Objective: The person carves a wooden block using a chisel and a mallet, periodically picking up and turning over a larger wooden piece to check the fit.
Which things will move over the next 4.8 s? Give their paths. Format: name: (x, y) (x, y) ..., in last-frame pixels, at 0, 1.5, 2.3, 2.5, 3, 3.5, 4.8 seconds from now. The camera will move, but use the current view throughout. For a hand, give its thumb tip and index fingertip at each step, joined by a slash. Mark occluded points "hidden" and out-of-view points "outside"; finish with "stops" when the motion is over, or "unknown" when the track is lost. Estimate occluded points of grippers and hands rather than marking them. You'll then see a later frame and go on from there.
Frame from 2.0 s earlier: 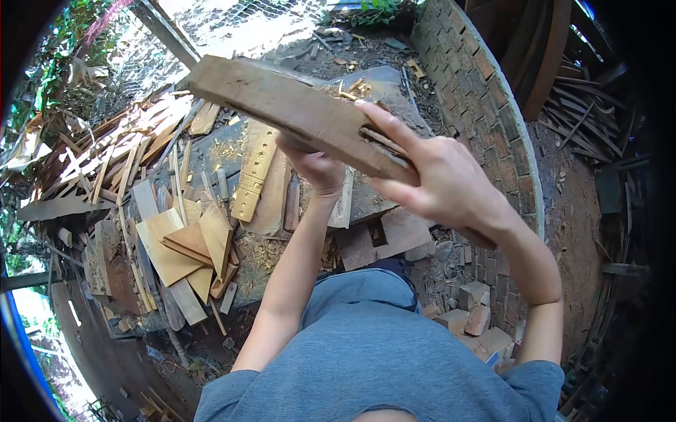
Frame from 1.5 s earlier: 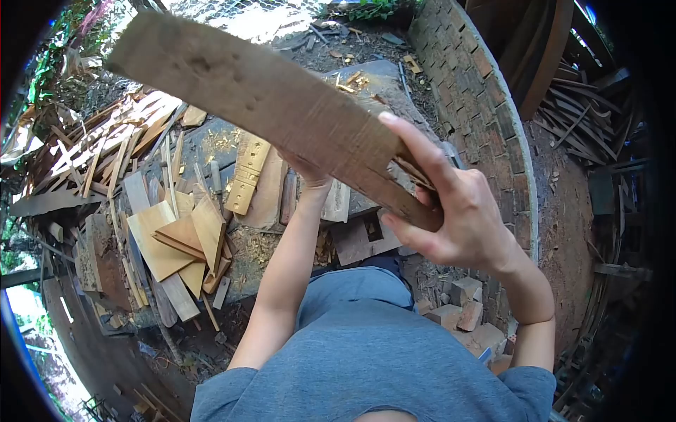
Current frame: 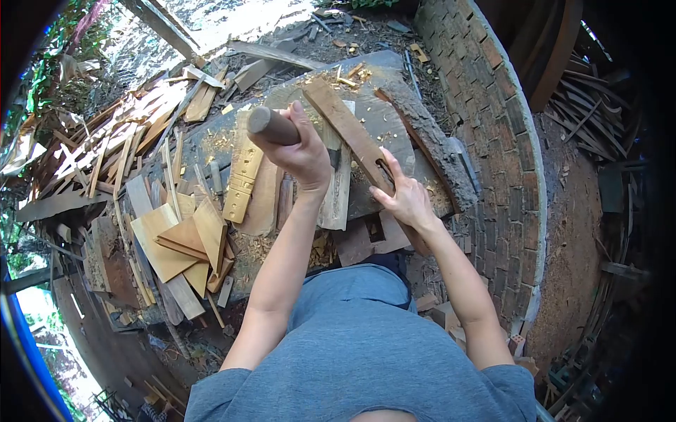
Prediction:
long brown slotted wooden beam: (368, 156) (384, 169) (399, 157) (408, 157) (413, 216) (415, 207) (457, 178)
wooden-handled chisel: (294, 137) (268, 156) (402, 203) (405, 200) (389, 183) (380, 180) (389, 166)
left hand: (296, 105)/(268, 114) (236, 125)/(245, 138) (437, 214)/(434, 196) (432, 216)/(433, 200) (424, 187)/(412, 173) (417, 186)/(399, 171) (424, 170)/(414, 158)
right hand: (374, 191)/(385, 147) (381, 198)/(397, 150) (401, 230)/(410, 211) (412, 228)/(416, 221) (404, 223)/(421, 193) (408, 223)/(430, 188) (443, 251)/(484, 200)

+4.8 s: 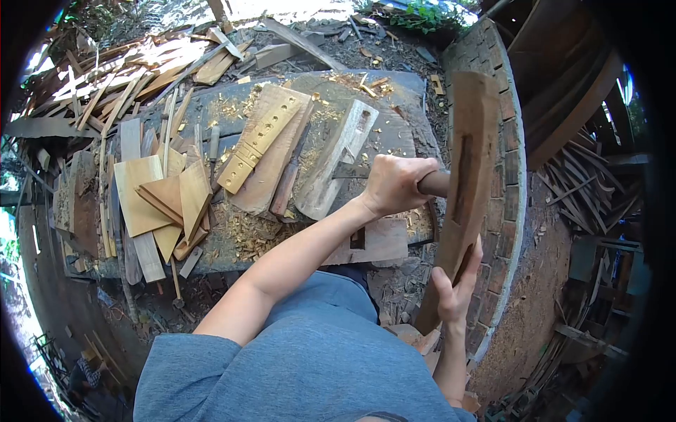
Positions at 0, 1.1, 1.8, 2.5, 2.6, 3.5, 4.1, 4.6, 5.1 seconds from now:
long brown slotted wooden beam: (462, 206) (435, 210) (459, 190) (473, 204) (462, 207) (437, 206) (479, 177) (344, 160) (377, 172)
wooden-handled chisel: (405, 178) (318, 128) (382, 160) (375, 146) (327, 112) (273, 141) (297, 147) (272, 142) (274, 139)
left hand: (435, 191)/(430, 177) (346, 103)/(338, 116) (410, 158)/(402, 147) (406, 134)/(392, 130) (356, 94)/(346, 106) (284, 103)/(271, 114) (328, 125)/(305, 127) (294, 121)/(276, 122) (287, 107)/(272, 118)
right hand: (433, 269)/(480, 231) (413, 251)/(442, 219) (436, 263)/(479, 214) (444, 256)/(476, 218) (440, 250)/(474, 215) (416, 249)/(451, 215) (417, 288)/(497, 195) (391, 258)/(409, 160) (380, 209)/(398, 158)

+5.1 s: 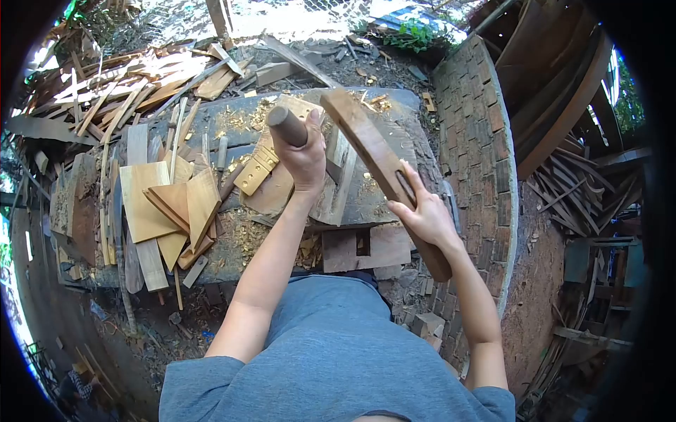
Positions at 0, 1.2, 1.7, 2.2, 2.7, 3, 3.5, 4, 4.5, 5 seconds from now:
long brown slotted wooden beam: (389, 174) (428, 154) (381, 189) (395, 156) (371, 185) (372, 184) (371, 186) (381, 183) (355, 189) (377, 178)
wooden-handled chisel: (301, 140) (331, 160) (318, 160) (306, 159) (286, 170) (306, 168) (330, 183) (314, 179) (305, 171) (297, 163)
left hand: (314, 111)/(299, 121) (356, 142)/(337, 146) (345, 166)/(323, 137) (320, 134)/(301, 137) (267, 136)/(263, 151) (309, 133)/(295, 143) (358, 164)/(338, 165) (356, 177)/(308, 147) (303, 171)/(277, 155) (290, 127)/(269, 136)
right hand: (393, 207)/(407, 161) (420, 200)/(453, 138) (421, 253)/(413, 174) (409, 220)/(423, 152) (376, 220)/(388, 180) (376, 220)/(388, 180) (377, 221)/(387, 182) (418, 252)/(413, 169) (395, 250)/(394, 166) (381, 212)/(392, 172)

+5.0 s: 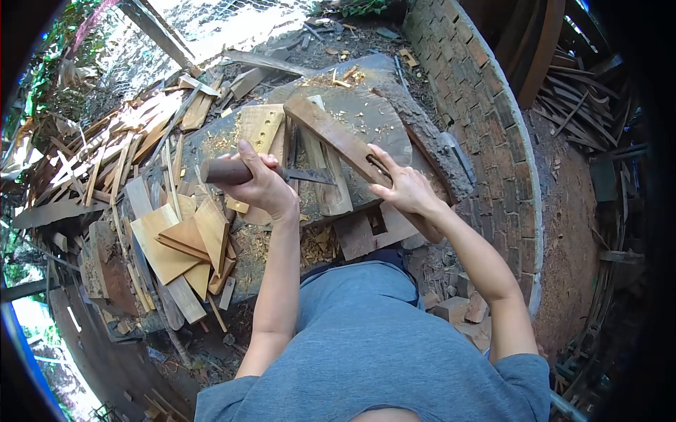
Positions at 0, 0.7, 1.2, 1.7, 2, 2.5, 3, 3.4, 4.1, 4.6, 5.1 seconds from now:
long brown slotted wooden beam: (359, 156) (364, 150) (339, 153) (328, 184) (365, 155) (365, 176) (364, 177) (315, 152) (321, 198) (383, 172) (423, 178)
wooden-handled chisel: (264, 173) (296, 180) (307, 178) (282, 185) (269, 174) (258, 177) (300, 185) (285, 187) (262, 190) (276, 166) (364, 159)
left hand: (243, 143)/(230, 157) (317, 152)/(294, 161) (344, 172)/(306, 157) (310, 166)/(283, 147) (260, 143)/(254, 158) (236, 146)/(236, 160) (318, 154)/(306, 167) (327, 171)/(293, 161) (281, 159)/(255, 168) (266, 140)/(272, 149) (412, 163)/(390, 133)
right hand: (374, 189)/(373, 144) (373, 179)/(376, 132) (423, 239)/(399, 136) (404, 247)/(370, 159) (391, 200)/(385, 141) (380, 210)/(381, 165) (379, 211)/(380, 165) (396, 237)/(375, 143) (387, 248)/(355, 166) (410, 224)/(412, 162) (428, 220)/(439, 170)

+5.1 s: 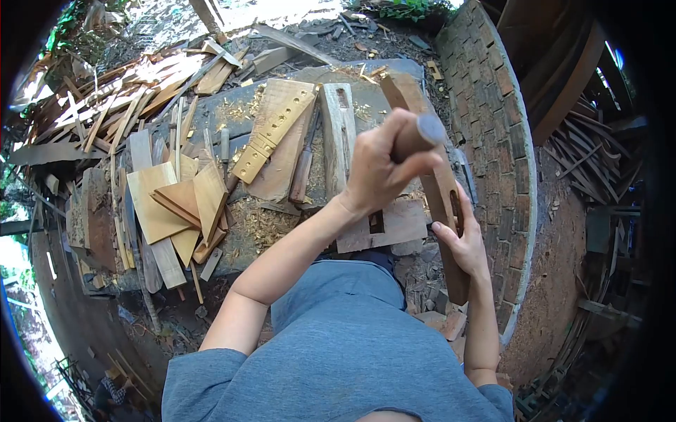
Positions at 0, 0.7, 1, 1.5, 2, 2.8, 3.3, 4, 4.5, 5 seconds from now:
long brown slotted wooden beam: (438, 185) (451, 207) (459, 185) (484, 169) (538, 184) (482, 195) (480, 191) (478, 178) (547, 186) (481, 179)
wooden-handled chisel: (396, 151) (407, 182) (403, 169) (397, 162) (409, 177) (403, 215) (404, 189) (394, 182) (398, 175) (400, 175)
left hand: (443, 165)/(425, 132) (456, 204)/(442, 169) (456, 183)/(438, 153) (446, 169)/(428, 144) (441, 178)/(439, 162) (442, 222)/(438, 216) (438, 199)/(433, 181) (432, 178)/(420, 170) (429, 178)/(426, 161) (433, 176)/(430, 162)
right hand: (436, 226)/(455, 181) (445, 233)/(464, 194) (454, 224)/(476, 184) (466, 247)/(511, 199) (491, 251)/(531, 209) (466, 243)/(493, 206) (458, 242)/(486, 204) (464, 234)/(497, 194) (512, 250)/(504, 224) (468, 254)/(493, 212)

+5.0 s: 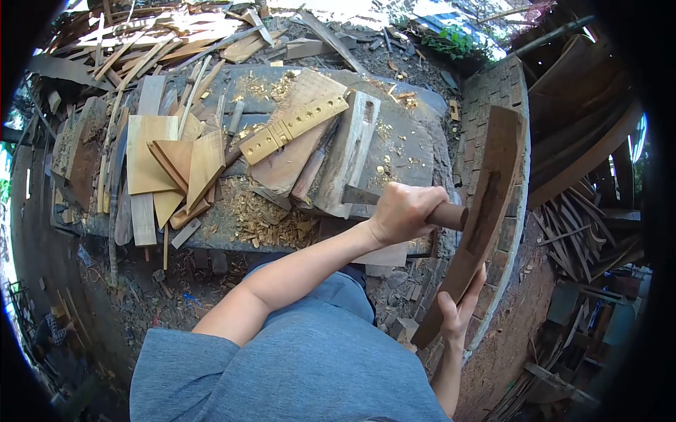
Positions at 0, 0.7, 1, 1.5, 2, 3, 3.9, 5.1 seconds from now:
long brown slotted wooden beam: (481, 232) (482, 233) (486, 240) (481, 238) (558, 275) (487, 230) (467, 235) (474, 209)
wooden-handled chisel: (410, 206) (410, 199) (419, 210) (414, 203) (412, 196) (407, 191) (363, 139) (408, 176)
left hand: (440, 216)/(442, 203) (444, 209)/(445, 197) (455, 224)/(456, 209) (445, 216)/(447, 200) (441, 209)/(443, 192) (437, 196)/(435, 182) (397, 128)/(382, 134) (441, 179)/(436, 163)
right hand: (450, 296)/(482, 264) (453, 281)/(480, 250) (453, 284)/(482, 255) (451, 277)/(479, 252) (515, 308)/(517, 266) (460, 275)/(487, 243) (446, 271)/(471, 244) (450, 263)/(483, 227)

